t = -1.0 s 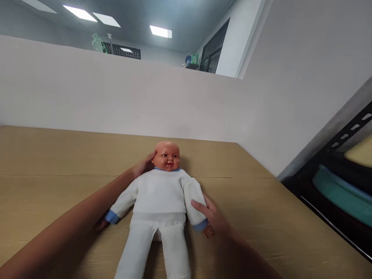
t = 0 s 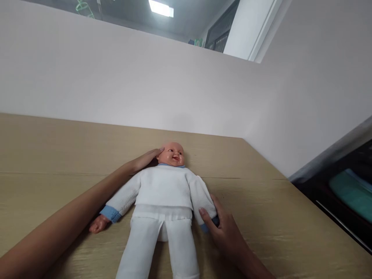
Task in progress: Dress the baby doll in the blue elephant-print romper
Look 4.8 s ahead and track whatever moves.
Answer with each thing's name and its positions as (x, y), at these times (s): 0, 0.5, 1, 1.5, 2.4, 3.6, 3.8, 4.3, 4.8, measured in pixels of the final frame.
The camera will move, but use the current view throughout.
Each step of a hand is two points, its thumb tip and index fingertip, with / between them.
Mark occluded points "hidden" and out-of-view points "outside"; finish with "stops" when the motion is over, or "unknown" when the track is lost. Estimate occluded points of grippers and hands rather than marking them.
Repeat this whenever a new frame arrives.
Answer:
left hand: (166, 149)/(171, 160) (163, 148)/(160, 150) unknown
right hand: (200, 208)/(202, 193) (204, 209)/(210, 188) unknown

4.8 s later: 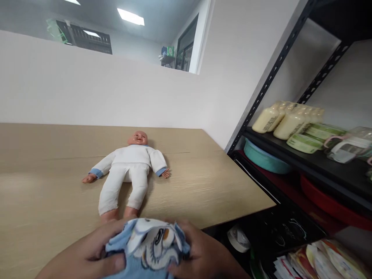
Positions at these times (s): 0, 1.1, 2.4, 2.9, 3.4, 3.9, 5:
blue elephant-print romper: (148, 250) (119, 228) (113, 228) (115, 230) (119, 219) (121, 210) (123, 196)
left hand: (120, 264)/(138, 225) (92, 215)/(114, 207) (95, 232)/(99, 216) (97, 229)/(105, 206) (93, 217)/(103, 193) (94, 206)/(108, 187) (97, 195)/(101, 189)
right hand: (164, 275)/(150, 248) (108, 219)/(108, 205) (112, 231)/(116, 206) (120, 233)/(114, 212) (119, 228)/(113, 209) (114, 221)/(111, 194) (104, 198)/(108, 180)

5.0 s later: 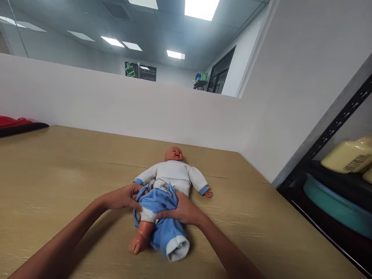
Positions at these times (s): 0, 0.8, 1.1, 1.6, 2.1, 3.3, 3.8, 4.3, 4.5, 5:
blue elephant-print romper: (162, 215) (167, 214) (171, 216) (176, 216) (177, 218) (178, 218) (177, 238) (182, 245) (184, 241) (190, 246)
left hand: (144, 209)/(145, 203) (161, 203)/(165, 193) (169, 204)/(168, 203) (180, 196)/(185, 193) (179, 205)/(181, 201) (187, 217)/(188, 205) (181, 231)/(183, 233) unknown
right hand: (155, 218)/(155, 196) (175, 191)/(167, 192) (183, 199)/(185, 209) (188, 220)/(178, 215) (191, 251)/(172, 213) (184, 204)/(181, 194) (189, 249)/(184, 232) (213, 240)/(203, 247) (207, 242)/(201, 248) (194, 260)/(200, 238)

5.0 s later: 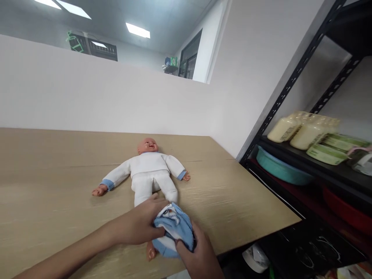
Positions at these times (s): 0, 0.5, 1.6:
blue elephant-print romper: (173, 229) (175, 230) (167, 213)
left hand: (163, 233)/(172, 226) (162, 230)/(166, 215) (164, 222)/(169, 203)
right hand: (177, 240)/(182, 219) (182, 237)/(189, 221) (176, 217)/(180, 211)

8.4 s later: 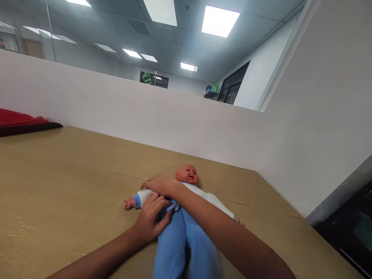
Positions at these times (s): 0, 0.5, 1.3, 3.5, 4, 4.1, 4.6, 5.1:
baby doll in white outfit: (187, 189) (188, 196) (190, 198) (193, 199) (189, 202) (191, 201) (189, 200) (191, 195)
blue elephant-print romper: (183, 234) (187, 231) (190, 231) (182, 236) (188, 233) (190, 233) (191, 232) (194, 228)
left hand: (169, 211)/(173, 210) (171, 211)/(174, 208) (173, 196)/(166, 197) (171, 188)/(165, 190) unknown
right hand: (151, 196)/(143, 194) (180, 190)/(167, 181) (173, 194)/(168, 189) (173, 191)/(171, 189) (178, 186)/(182, 186) (180, 187)/(183, 187) (183, 189)/(188, 192) (216, 222)/(213, 216)

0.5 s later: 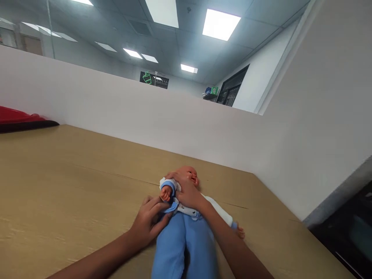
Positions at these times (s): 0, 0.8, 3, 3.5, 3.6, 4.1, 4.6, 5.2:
blue elephant-print romper: (185, 235) (187, 234) (180, 239) (185, 236) (188, 236) (188, 235) (192, 231) (194, 234)
left hand: (169, 214)/(172, 210) (171, 199)/(163, 199) (169, 190)/(163, 192) unknown
right hand: (178, 192)/(165, 182) (171, 196)/(165, 191) (171, 193)/(169, 191) (176, 188)/(181, 188) (178, 188)/(182, 189) (181, 190)/(186, 194) (213, 225)/(210, 219) (229, 218)/(225, 214)

